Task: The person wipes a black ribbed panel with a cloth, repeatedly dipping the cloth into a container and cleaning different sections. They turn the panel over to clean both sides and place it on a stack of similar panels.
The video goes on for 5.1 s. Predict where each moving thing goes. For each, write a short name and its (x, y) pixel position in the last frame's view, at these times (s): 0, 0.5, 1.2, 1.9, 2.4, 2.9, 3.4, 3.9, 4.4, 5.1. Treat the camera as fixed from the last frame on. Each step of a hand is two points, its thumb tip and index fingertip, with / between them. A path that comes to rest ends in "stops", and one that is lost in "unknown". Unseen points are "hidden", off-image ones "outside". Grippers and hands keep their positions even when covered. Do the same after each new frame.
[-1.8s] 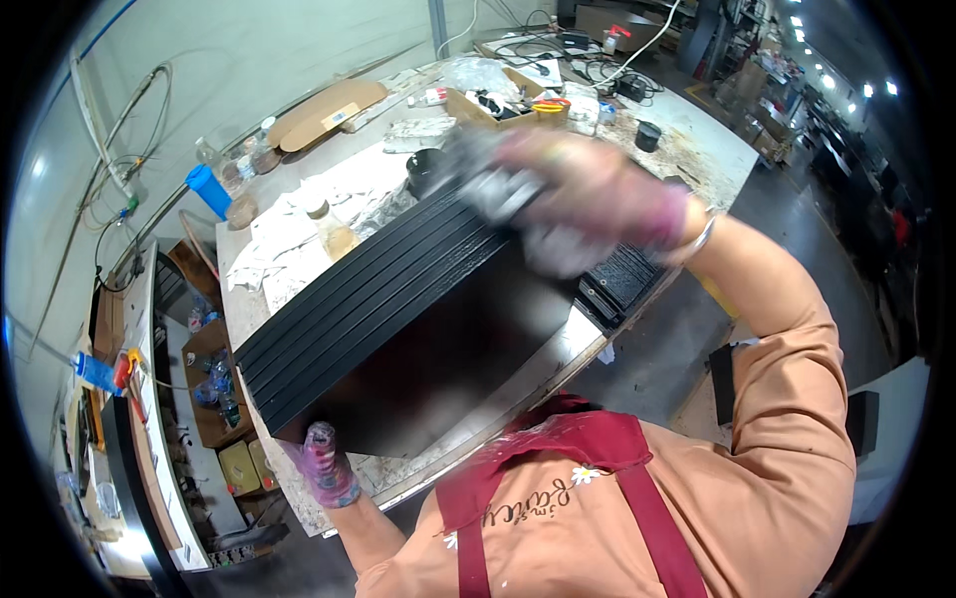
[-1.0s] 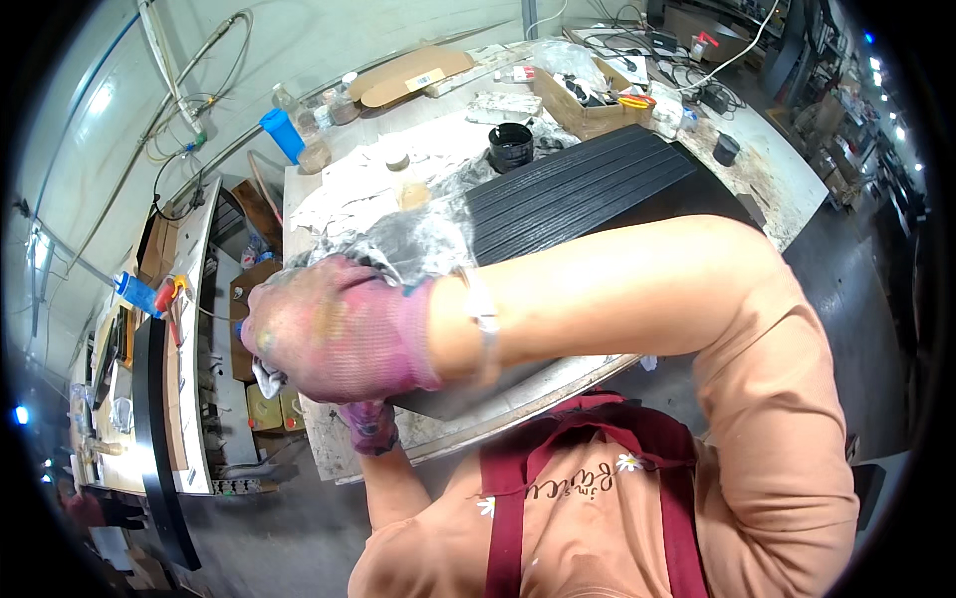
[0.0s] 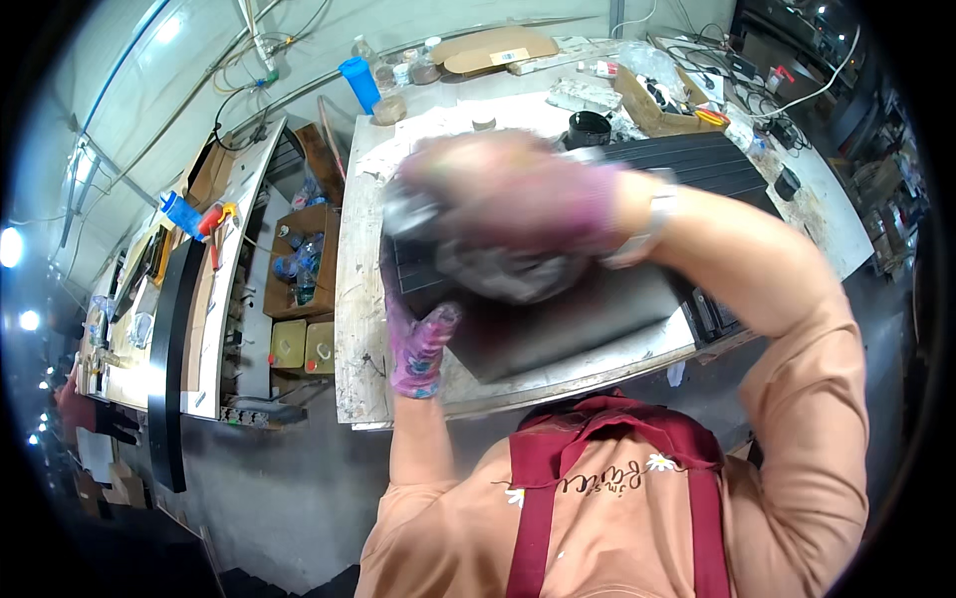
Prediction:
stack of long black panels: (568, 269) (540, 262) (584, 233) (549, 264) (549, 260) (542, 264) (546, 258) (558, 246) (525, 263) (576, 235)
stained gray cloth: (485, 254) (588, 182) (776, 210) (727, 184) (744, 176) (726, 166) (728, 164) (781, 188) (738, 210) (710, 200)
left hand: (458, 304)/(397, 239) (464, 290)/(404, 226) (419, 323)/(401, 267) (398, 343)/(387, 292) (390, 330)/(379, 279) (374, 328)/(370, 279) (380, 326)/(374, 278) (375, 325)/(376, 277) (357, 346)/(371, 297) (366, 330)/(376, 279)
right hand: (462, 216)/(446, 185) (617, 198)/(597, 150) (762, 168)/(757, 143) (749, 237)/(743, 209) (754, 220)/(755, 206) (735, 215)/(721, 206) (743, 218)/(739, 202) (793, 196)/(782, 180) (725, 239)/(714, 220) (625, 271)/(605, 234)

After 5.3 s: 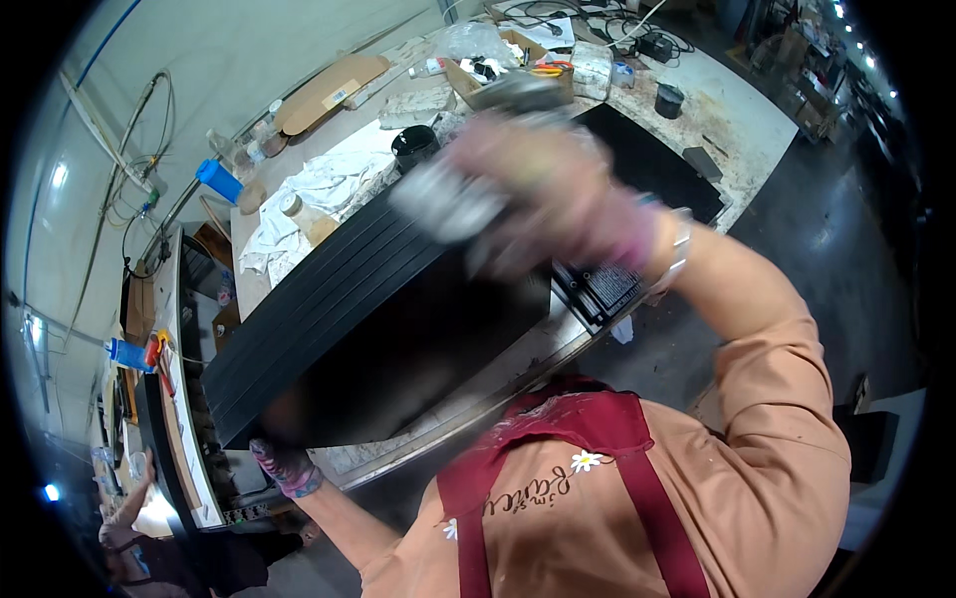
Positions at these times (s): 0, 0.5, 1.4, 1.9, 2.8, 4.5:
stack of long black panels: (381, 317) (401, 302) (407, 306) (404, 295) (408, 305) (300, 337)
stained gray cloth: (463, 194) (578, 195) (570, 175) (610, 141) (591, 183) (591, 183)
left hand: (248, 444)/(247, 399) (267, 458)/(258, 408) (282, 437)/(277, 400) (270, 430)/(272, 399) (291, 443)/(298, 407) (225, 428)/(217, 416)
right hand: (487, 228)/(456, 177) (599, 209)/(564, 166) (545, 220)/(528, 170) (622, 167)/(615, 116) (564, 185)/(553, 158) (460, 265)/(455, 241)

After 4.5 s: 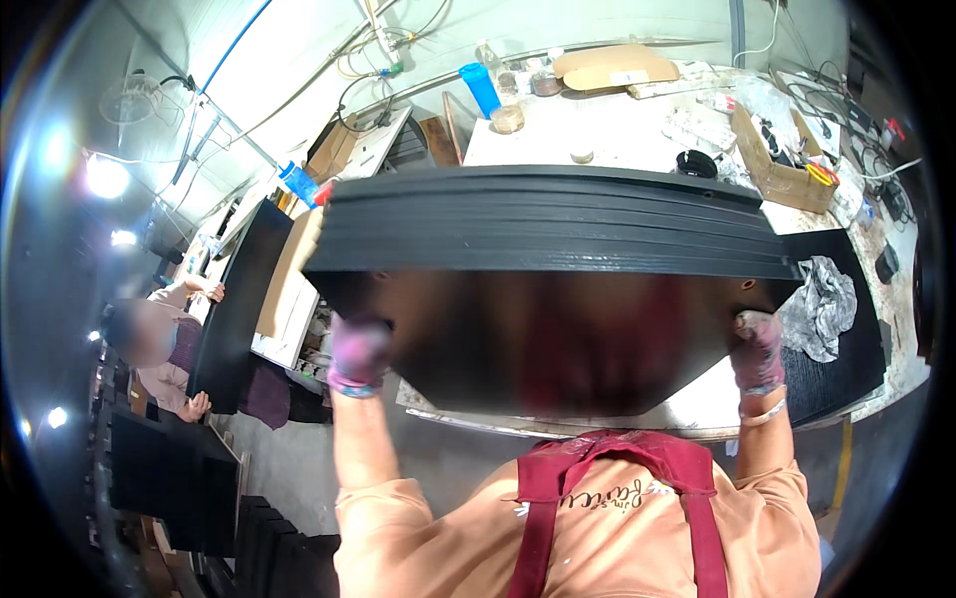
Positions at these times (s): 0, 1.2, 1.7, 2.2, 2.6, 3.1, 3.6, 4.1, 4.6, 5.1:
stack of long black panels: (553, 284) (613, 327) (603, 312) (594, 322) (608, 307) (629, 290) (618, 305) (628, 299) (622, 312) (594, 336)
clear plastic bottle of yellowish liquid: (583, 158) (583, 158) (583, 158) (583, 158) (583, 158) (583, 158) (583, 158) (583, 158) (583, 158) (619, 197)
left hand: (387, 310)/(388, 295) (343, 351)/(355, 325) (393, 338)/(378, 304) (410, 356)/(393, 295) (389, 304)/(381, 257) (372, 309)/(384, 243) (448, 367)/(383, 204) (472, 373)/(465, 228) (465, 382)/(452, 238) (479, 365)/(428, 227)
right hand: (735, 318)/(733, 293) (744, 403)/(772, 243) (732, 376)/(774, 216) (741, 350)/(750, 292) (740, 351)/(757, 249) (732, 362)/(745, 241) (717, 378)/(734, 268) (781, 293)/(755, 243) (595, 189)/(601, 140) (585, 183)/(586, 160)

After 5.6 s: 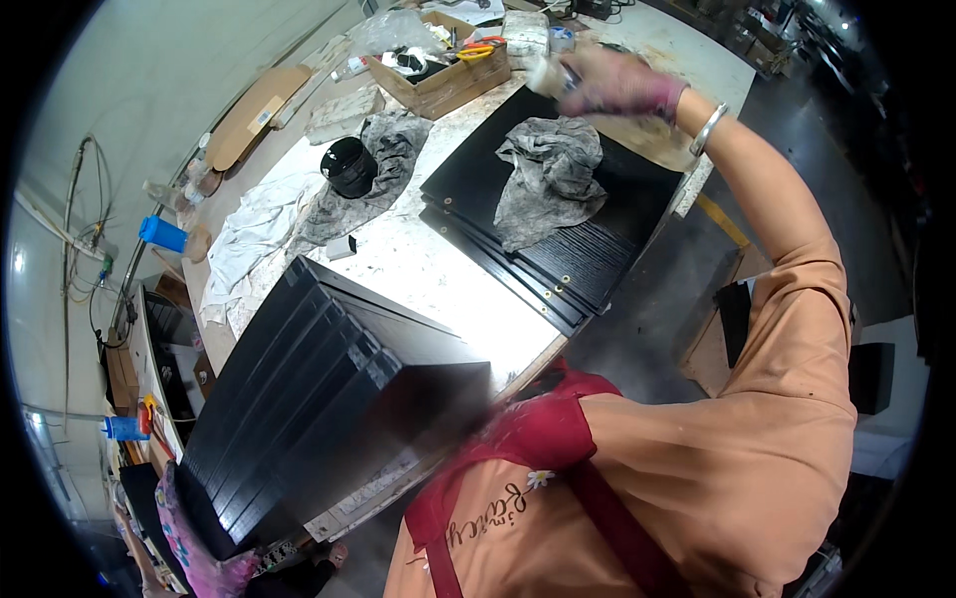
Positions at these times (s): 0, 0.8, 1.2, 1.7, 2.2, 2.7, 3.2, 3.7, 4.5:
stained gray cloth: (550, 179) (550, 179) (550, 179) (550, 179) (550, 179) (550, 179) (550, 179) (537, 227) (617, 85)
clear plastic bottle of yellowish liquid: (620, 120) (665, 142) (658, 152) (662, 168) (495, 71) (499, 87) stops
left hand: (261, 538)/(171, 466) (249, 536)/(171, 473) (252, 535)/(171, 469) (252, 532)/(169, 463) (258, 549)/(170, 478) (263, 545)/(168, 470) (262, 547)/(161, 461) (271, 557)/(179, 490) (277, 543)/(177, 466)
right hand: (569, 113)/(568, 90) (619, 159)/(619, 151) (614, 163)/(616, 154) (612, 139)/(617, 118) (459, 43)/(471, 25) (532, 83)/(528, 56) (608, 168)/(611, 147) (575, 209)/(574, 185) (688, 75)/(643, 18)

